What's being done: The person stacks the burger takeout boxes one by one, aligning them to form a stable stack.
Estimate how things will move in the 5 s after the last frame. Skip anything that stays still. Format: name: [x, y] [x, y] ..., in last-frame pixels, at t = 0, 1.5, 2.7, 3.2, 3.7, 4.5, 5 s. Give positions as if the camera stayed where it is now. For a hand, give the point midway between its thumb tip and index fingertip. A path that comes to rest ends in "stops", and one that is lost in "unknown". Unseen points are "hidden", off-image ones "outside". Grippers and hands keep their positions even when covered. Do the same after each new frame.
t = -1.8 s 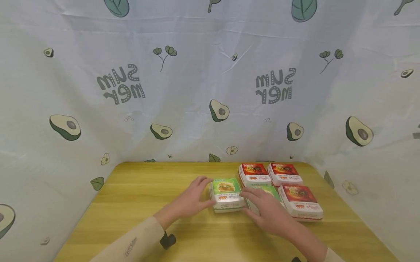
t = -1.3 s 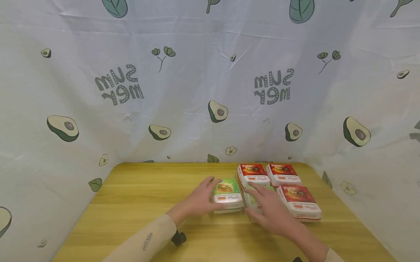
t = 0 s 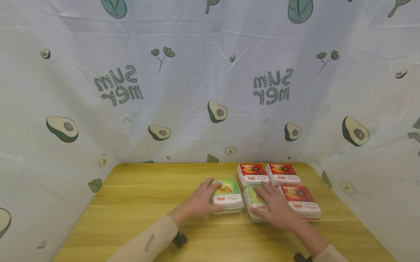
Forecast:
green and white burger box: hidden [206, 197] [192, 200] [192, 201] [194, 201] stops
green and white burger box: [262, 202] [262, 202] [262, 202] [262, 202] [259, 203] [255, 203] [245, 197]
right hand: [260, 198] [257, 199] [256, 199] [257, 201] [258, 203] [255, 202] [245, 196]

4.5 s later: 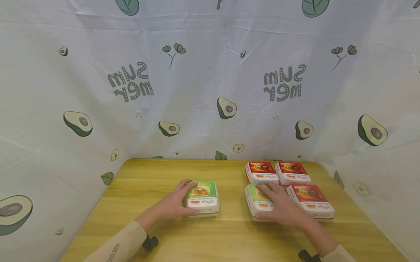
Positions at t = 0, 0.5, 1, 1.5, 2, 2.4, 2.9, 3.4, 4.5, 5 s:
green and white burger box: [203, 199] [203, 199] [203, 198] [203, 197] [204, 197] [205, 197] [206, 197] [207, 198] [208, 206] [207, 206]
green and white burger box: [264, 202] [253, 195] [244, 189] [238, 186] [233, 184] [229, 182] [225, 180] [218, 180] [209, 186] [208, 186]
right hand: [263, 200] [254, 194] [244, 188] [238, 185] [233, 183] [229, 180] [224, 179] [216, 179] [207, 184] [207, 185]

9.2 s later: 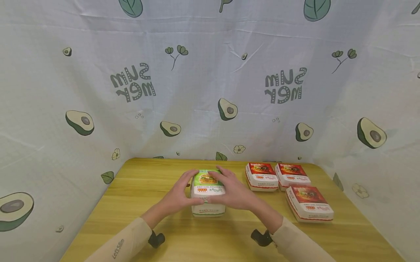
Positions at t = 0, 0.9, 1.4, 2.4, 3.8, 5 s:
right hand: [215, 187] [243, 169] [252, 167] [264, 170] stops

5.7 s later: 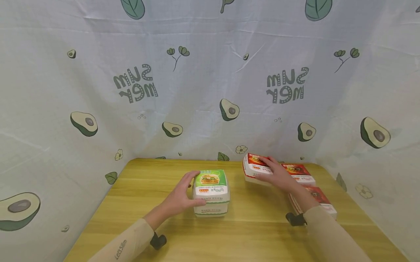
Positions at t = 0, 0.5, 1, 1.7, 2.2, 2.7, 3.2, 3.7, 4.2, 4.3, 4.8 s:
red and white burger box: [260, 169] [251, 163] [243, 162] [233, 163] [223, 166] [216, 168] [213, 170] stops
right hand: [265, 167] [258, 163] [251, 161] [240, 163] [230, 167] [223, 170] [218, 172] stops

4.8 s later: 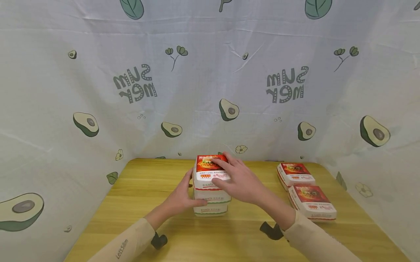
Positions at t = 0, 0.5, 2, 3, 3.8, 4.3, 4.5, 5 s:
left hand: [211, 184] [210, 182] [210, 170] stops

